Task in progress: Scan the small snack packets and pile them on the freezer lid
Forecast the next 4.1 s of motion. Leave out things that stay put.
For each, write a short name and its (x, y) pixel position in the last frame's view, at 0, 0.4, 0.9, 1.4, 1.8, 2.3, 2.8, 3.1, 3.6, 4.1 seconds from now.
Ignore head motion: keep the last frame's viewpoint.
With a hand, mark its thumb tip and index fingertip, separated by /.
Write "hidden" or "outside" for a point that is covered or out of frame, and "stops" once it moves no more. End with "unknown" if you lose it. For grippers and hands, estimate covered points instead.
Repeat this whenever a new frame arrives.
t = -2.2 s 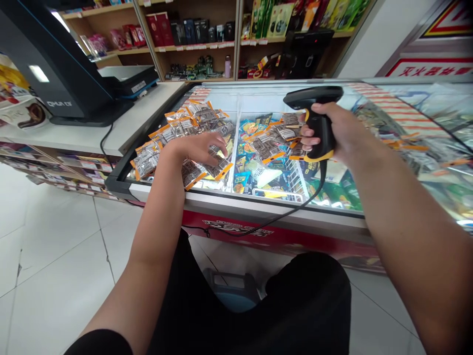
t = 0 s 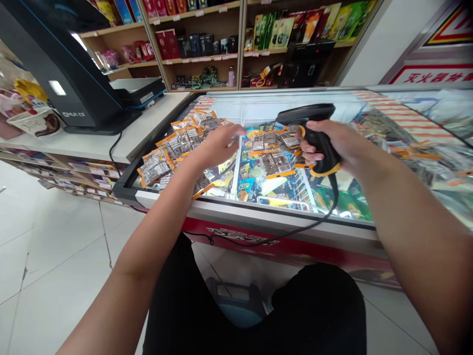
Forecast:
black and yellow barcode scanner: (315, 131) (308, 138) (299, 157) (315, 134) (334, 115) (344, 111) (334, 116) (312, 141) (304, 156) (308, 154)
orange-edged snack packet: (264, 141) (264, 141) (264, 141) (264, 141) (264, 131) (301, 129) stops
orange-edged snack packet: (201, 184) (201, 179) (241, 165) (252, 150) (279, 148) (310, 148) (302, 147) hidden hidden hidden
orange-edged snack packet: (276, 164) (276, 164) (276, 164) (276, 164) (299, 164) (327, 167) (321, 170) hidden hidden hidden
orange-edged snack packet: hidden (210, 158) (210, 158) (210, 158) (210, 158) (210, 158) (210, 158) (232, 153) (247, 157) (255, 161)
orange-edged snack packet: (289, 140) (289, 140) (289, 140) (289, 140) (301, 136) hidden hidden hidden hidden hidden
left hand: (238, 146)/(247, 138) (194, 185)/(205, 171) (236, 170)/(242, 157) (246, 155)/(243, 133) (299, 165)/(286, 136) (321, 161)/(313, 126) (230, 173)/(218, 158) (241, 166)/(246, 160) (231, 166)/(233, 152) (246, 165)/(235, 167)
right hand: (297, 127)/(300, 134) (291, 135)/(292, 141) (285, 165)/(292, 167) (298, 134)/(300, 140) (323, 106)/(317, 118) (334, 102)/(324, 114) (323, 108)/(316, 119) (297, 142)/(299, 146) (289, 161)/(296, 162) (289, 157)/(298, 159)

